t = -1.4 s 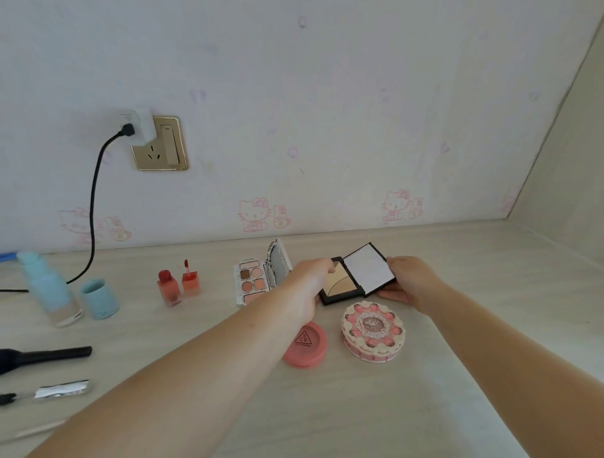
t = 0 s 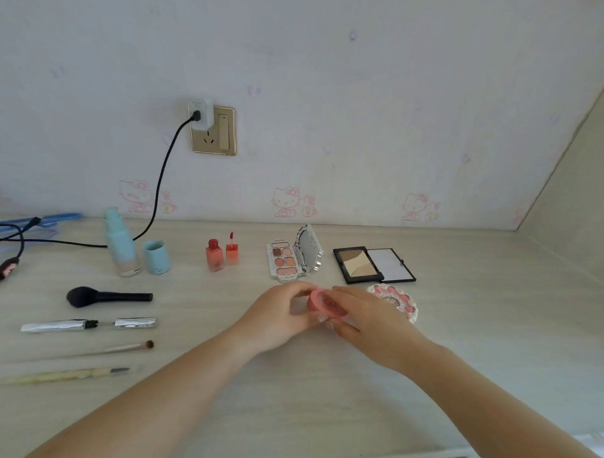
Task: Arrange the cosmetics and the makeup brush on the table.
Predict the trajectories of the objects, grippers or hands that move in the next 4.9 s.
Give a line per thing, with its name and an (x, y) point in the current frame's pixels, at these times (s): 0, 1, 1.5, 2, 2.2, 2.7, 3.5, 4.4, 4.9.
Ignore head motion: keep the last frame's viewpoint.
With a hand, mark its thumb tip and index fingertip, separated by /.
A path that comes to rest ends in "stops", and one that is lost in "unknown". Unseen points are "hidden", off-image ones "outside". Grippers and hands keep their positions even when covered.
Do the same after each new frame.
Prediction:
round pink blush compact: (326, 303) (268, 275) (272, 297) (280, 303) stops
ornate pink and white powder compact: (395, 302) (395, 302) (395, 302) (395, 302) (395, 302) (395, 302) (392, 307) (374, 289) (385, 288)
left hand: (332, 317)/(328, 294) (261, 268)/(280, 262) (230, 286)/(256, 293) (223, 293)/(232, 284) (226, 293)/(237, 284) (238, 279)/(242, 275) (376, 293)/(363, 280) (359, 276)/(377, 284) (357, 268)/(389, 283)
right hand: (325, 313)/(316, 285) (265, 268)/(275, 260) (310, 278)/(293, 281) (316, 285)/(301, 283) (314, 283)/(300, 283) (327, 275)/(316, 275) (379, 324)/(396, 279) (380, 321)/(403, 240) (371, 304)/(390, 235)

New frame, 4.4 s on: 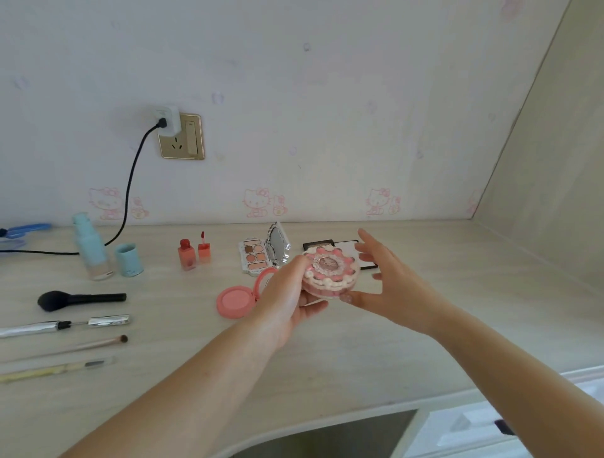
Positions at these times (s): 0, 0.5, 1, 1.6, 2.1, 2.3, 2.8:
ornate pink and white powder compact: (329, 270) (335, 269) (328, 283) (342, 289) stops
left hand: (317, 261)/(333, 267) (313, 253)/(344, 265) (308, 266)/(356, 267) (296, 275)/(353, 289) (314, 292)/(322, 285) (312, 295)/(321, 286) (312, 299)/(321, 282)
right hand: (335, 298)/(355, 226) (326, 283)/(342, 223) (313, 287)/(323, 251) (375, 237)/(360, 270) (392, 255)/(371, 270) (386, 257)/(369, 272) (379, 259)/(369, 273)

